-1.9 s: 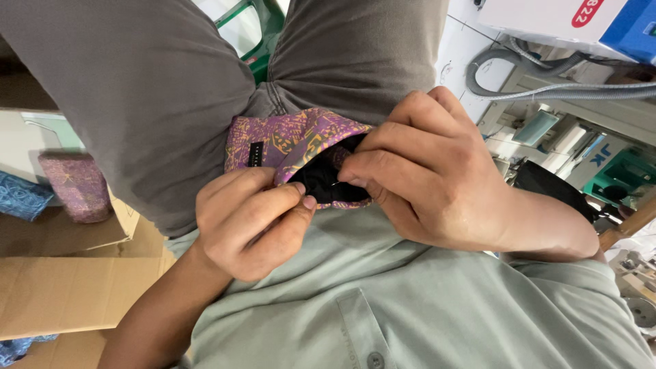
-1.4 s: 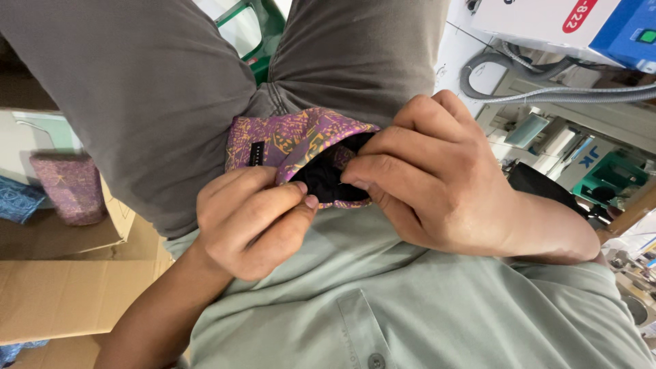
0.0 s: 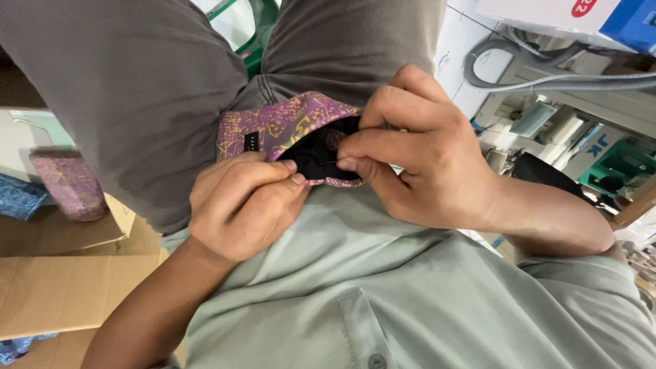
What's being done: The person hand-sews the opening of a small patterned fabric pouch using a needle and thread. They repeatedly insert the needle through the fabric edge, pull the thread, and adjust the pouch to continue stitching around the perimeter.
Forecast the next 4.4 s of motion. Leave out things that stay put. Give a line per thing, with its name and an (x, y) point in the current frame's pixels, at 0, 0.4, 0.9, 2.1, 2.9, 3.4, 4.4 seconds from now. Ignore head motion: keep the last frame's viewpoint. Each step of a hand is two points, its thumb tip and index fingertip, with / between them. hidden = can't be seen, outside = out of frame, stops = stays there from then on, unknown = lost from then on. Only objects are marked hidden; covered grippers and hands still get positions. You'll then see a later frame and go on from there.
purple and yellow patterned fabric pouch: (289, 136) (293, 144) (289, 142) (272, 141) (290, 155) (301, 138) (297, 137)
sewing needle: (331, 162) (335, 166) (315, 169) hidden hidden hidden hidden
left hand: (305, 168)/(291, 179) (311, 175)/(272, 200) (325, 177)/(270, 180) (324, 171)/(265, 164) (324, 161)/(259, 152) (324, 170)/(301, 155) (317, 169)/(315, 164)
right hand: (341, 159)/(340, 151) (363, 166)/(364, 152) (352, 175)/(339, 154) (318, 175)/(317, 162) (303, 178)/(303, 168) (383, 178)/(382, 172) (366, 170)/(368, 162)

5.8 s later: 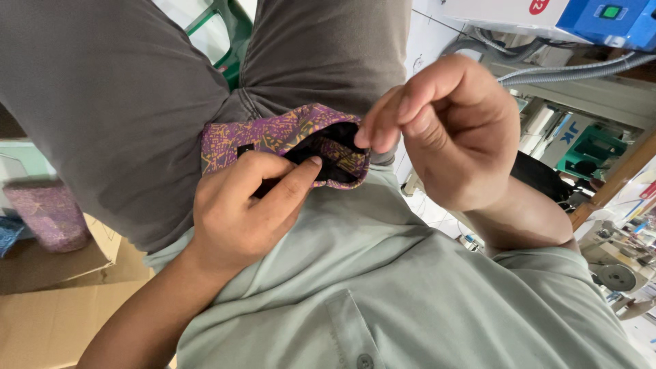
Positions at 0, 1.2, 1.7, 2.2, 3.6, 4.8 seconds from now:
purple and yellow patterned fabric pouch: (287, 144) (261, 190) (147, 215) outside (33, 87) (117, 69)
red thread snips: hidden hidden hidden hidden (231, 155) (207, 48)
black sewing thread: hidden (236, 175) (100, 207) hidden (61, 162) hidden
left hand: (307, 177)/(316, 163) (245, 190)/(242, 186) (116, 218)/(114, 213) outside (120, 148)/(27, 144) outside

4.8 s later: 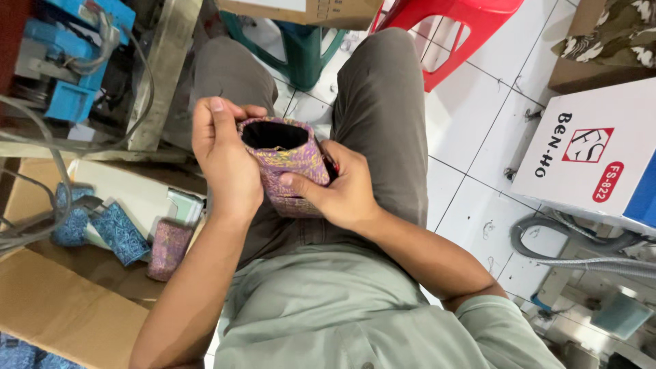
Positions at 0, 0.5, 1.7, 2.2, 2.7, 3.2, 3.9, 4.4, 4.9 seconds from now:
purple and yellow patterned fabric pouch: (287, 164) (293, 184) (177, 253) (123, 272) (208, 246) (263, 242) (257, 254) (312, 182) (269, 227)
red thread snips: (330, 164) (340, 179) hidden hidden hidden outside stops
black sewing thread: hidden hidden (106, 162) (131, 160) (210, 106) (225, 113) (251, 127) hidden hidden
left hand: (211, 97)/(232, 115) (225, 104)/(244, 124) (95, 167)/(120, 180) (100, 153)/(109, 185) (177, 139)/(157, 112) (237, 124)/(227, 97) (244, 127)/(239, 122) (357, 68)/(365, 27) (414, 133)/(415, 124)

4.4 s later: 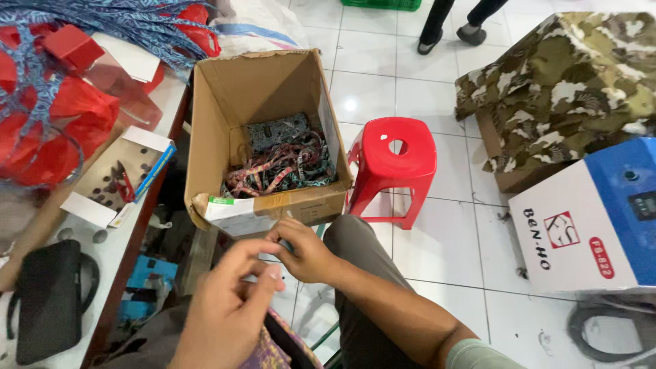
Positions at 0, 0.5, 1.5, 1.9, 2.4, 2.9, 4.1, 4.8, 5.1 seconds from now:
purple and yellow patterned fabric pouch: (279, 348) outside (187, 332) (264, 253) (312, 247) (304, 260) (268, 234) (278, 239) (268, 242)
left hand: (277, 273)/(275, 252) (308, 295)/(315, 286) (137, 280)/(162, 271) (218, 195)/(229, 193) (296, 215)/(294, 213) (290, 252)/(274, 241) (271, 243)/(281, 245) (265, 236)/(276, 247) (229, 240)/(241, 246)
right hand: (265, 253)/(268, 247) (103, 298)/(76, 292) (201, 250)/(184, 264) (283, 233)/(285, 203) (357, 202)/(348, 210) (346, 196)/(333, 203) (281, 250)/(283, 235) (283, 255)/(283, 216) (295, 286)/(267, 232)

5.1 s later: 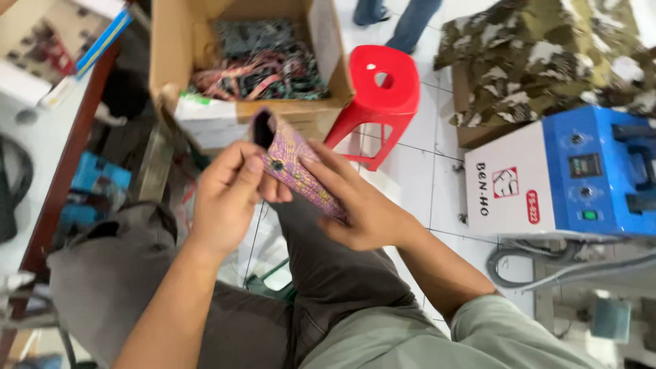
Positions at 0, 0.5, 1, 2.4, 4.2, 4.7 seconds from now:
purple and yellow patterned fabric pouch: (297, 167) (293, 195) (278, 194) hidden (318, 210) (318, 210)
left hand: (248, 159)/(261, 168) (252, 156)/(219, 146) (68, 173)/(78, 177) (100, 177)/(109, 177) outside (109, 241)/(95, 223)
right hand: (322, 221)/(302, 154) (296, 203)/(295, 166) (283, 201)/(277, 168) outside unknown

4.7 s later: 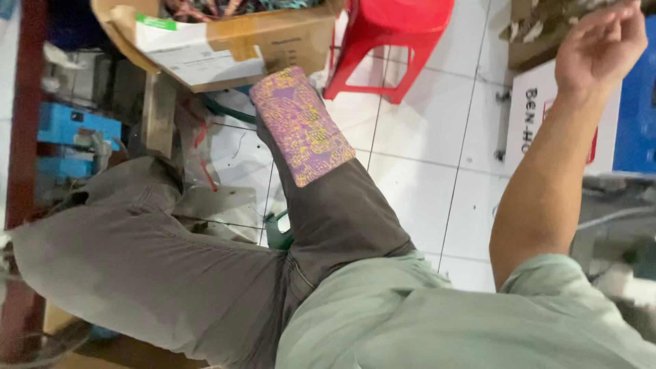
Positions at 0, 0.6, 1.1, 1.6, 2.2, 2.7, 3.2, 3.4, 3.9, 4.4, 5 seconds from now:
black sewing thread: hidden hidden (251, 71) (17, 88) outside (30, 97) (119, 130) hidden hidden hidden outside
left hand: (113, 195)/(96, 173) (244, 181)/(212, 111) (241, 77)/(269, 88) (28, 124)/(77, 121) outside/(8, 134) (73, 119)/(103, 111) (119, 150)/(104, 125) (120, 126)/(114, 113) (66, 136)/(79, 122) (156, 167)/(126, 162) outside
right hand: (641, 7)/(632, 11) (627, 4)/(606, 11) (245, 42)/(238, 40) (16, 64)/outside outside (33, 116)/(31, 112) (119, 150)/(121, 134) (150, 119)/(151, 115) (139, 114)/(141, 112) outside (11, 150)/outside

